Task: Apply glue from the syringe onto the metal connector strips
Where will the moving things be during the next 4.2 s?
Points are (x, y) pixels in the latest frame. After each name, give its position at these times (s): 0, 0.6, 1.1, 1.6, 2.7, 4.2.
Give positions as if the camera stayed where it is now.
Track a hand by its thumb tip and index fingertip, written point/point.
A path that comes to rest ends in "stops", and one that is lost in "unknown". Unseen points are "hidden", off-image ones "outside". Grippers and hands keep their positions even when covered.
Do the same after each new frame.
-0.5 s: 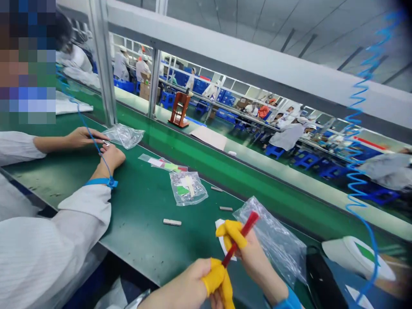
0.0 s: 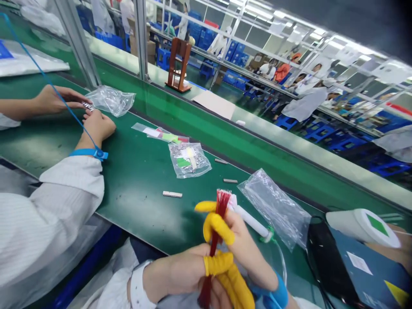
bundle of red wires: (216, 240) (165, 195) (168, 185) (160, 204) (152, 203) (164, 200)
left hand: (231, 250)/(240, 279) (186, 190)/(199, 194) (185, 188)/(190, 202) (180, 227)/(176, 227) (175, 208)/(177, 222) (183, 211)/(179, 229)
right hand: (206, 215)/(197, 215) (204, 234)/(206, 227) (176, 247)/(183, 258) (193, 244)/(195, 272) (205, 225)/(197, 226) (196, 216)/(196, 210)

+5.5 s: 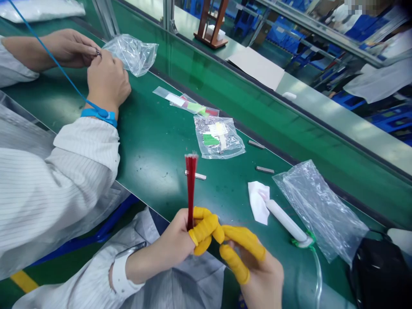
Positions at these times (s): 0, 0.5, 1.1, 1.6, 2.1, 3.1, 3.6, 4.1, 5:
bundle of red wires: (191, 193) (184, 177) (174, 170) (176, 170) (162, 171) (166, 172) (166, 170) (155, 164) (187, 160)
metal connector strip: (196, 175) (196, 175) (196, 175) (196, 175) (194, 173) (189, 173) (188, 171) (195, 174) (195, 174)
left hand: (222, 217)/(213, 237) (207, 195)/(201, 219) (195, 184)/(191, 205) (197, 182)/(192, 207) (185, 178)/(185, 201) (186, 185)/(185, 203) (183, 181)/(185, 202) (175, 170)/(178, 190) (206, 173)/(204, 198)
right hand: (226, 251)/(227, 240) (206, 202)/(209, 196) (198, 191)/(199, 181) (200, 192)/(200, 187) (195, 168)/(195, 172) (189, 171)/(186, 171) (188, 170)/(185, 169) (199, 213)/(205, 206) (194, 257)/(193, 238)

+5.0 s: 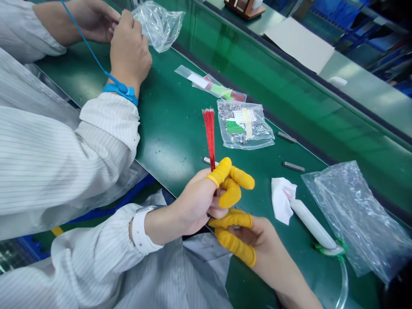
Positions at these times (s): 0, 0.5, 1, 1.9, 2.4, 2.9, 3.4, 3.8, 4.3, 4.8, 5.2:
bundle of red wires: (211, 144) (198, 135) (236, 200) (232, 200) (231, 200) (200, 182) (170, 163) (172, 163) (173, 163) (172, 162) (164, 152)
single thin red wire: hidden (350, 268) (351, 186) (297, 219) (345, 228) hidden hidden hidden hidden hidden hidden
left hand: (230, 161)/(228, 187) (231, 159)/(227, 176) (287, 251)/(255, 257) (277, 246)/(259, 268) (264, 235)/(258, 266) (225, 201)/(220, 222) (189, 173)/(194, 191) (187, 174)/(193, 194) (188, 173)/(194, 193) (189, 172)/(194, 192) (183, 162)/(192, 188)
right hand: (212, 244)/(211, 226) (316, 292)/(300, 295) (286, 248)/(275, 246) (279, 253)/(280, 245) (280, 245)/(276, 239) (232, 205)/(236, 209) (209, 156)/(210, 160) (207, 158)/(209, 160) (210, 156)/(213, 150) (207, 155)/(207, 156) (227, 155)/(240, 139)

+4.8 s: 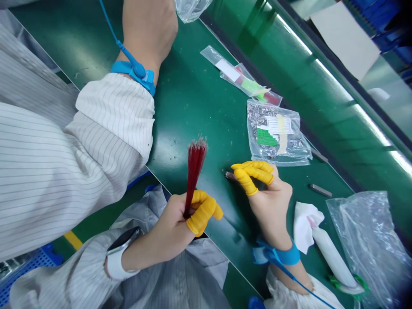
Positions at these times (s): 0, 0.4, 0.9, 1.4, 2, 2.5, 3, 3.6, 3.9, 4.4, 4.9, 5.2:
bundle of red wires: (192, 179) (186, 169) (220, 169) (246, 187) (239, 171) (250, 173) (242, 167) (237, 152) (244, 152) (246, 150) (228, 122) (266, 214)
single thin red wire: hidden hidden hidden hidden hidden hidden hidden (258, 274) (260, 271) (255, 263) (335, 283) outside
left hand: (218, 201)/(217, 220) (218, 192)/(220, 221) (265, 199)/(238, 227) (327, 239)/(265, 244) (278, 198)/(262, 232) (301, 201)/(271, 233) (272, 182)/(276, 231) (247, 171)/(268, 216) (253, 173)/(288, 219) (250, 169)/(275, 214) (244, 143)/(269, 184) (329, 273)/(278, 268)
right hand: (234, 172)/(234, 173) (262, 178)/(279, 158) (239, 260)/(243, 278) (253, 272)/(255, 278) (251, 286)/(247, 274) (258, 275)/(255, 285) (262, 291)/(250, 280) (264, 294)/(252, 276) (274, 298)/(256, 274) (254, 298)/(254, 304) outside outside/(323, 295)

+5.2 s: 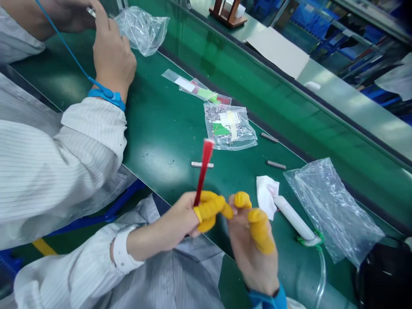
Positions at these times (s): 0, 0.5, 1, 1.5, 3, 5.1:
bundle of red wires: (203, 173) (200, 183) (193, 179) (181, 170) (175, 169) hidden
single thin red wire: (269, 196) (344, 180) (317, 141) hidden hidden hidden
left hand: (230, 194)/(219, 213) (223, 205)/(216, 219) (211, 197)/(209, 210) (202, 187)/(201, 202) (194, 181)/(204, 203) unknown
right hand: (256, 221)/(247, 221) (224, 211)/(226, 210) (216, 201)/(217, 201) (209, 192)/(210, 191) (212, 183)/(215, 188) (200, 166)/(200, 166)

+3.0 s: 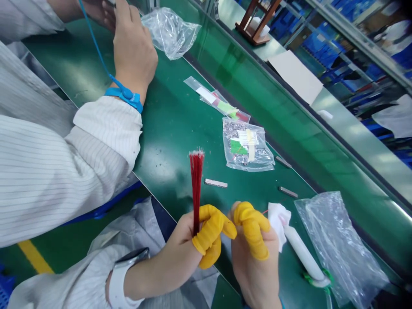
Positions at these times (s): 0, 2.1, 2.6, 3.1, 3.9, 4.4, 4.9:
bundle of red wires: (196, 192) hidden hidden (177, 181) (177, 182) (180, 180) (216, 169)
right hand: (242, 220)/(241, 224) (215, 186)/(215, 186) (213, 184)/(214, 183) (214, 183)/(214, 183) (214, 187)/(218, 177) (217, 189)/(221, 184) (223, 305)/(216, 280)

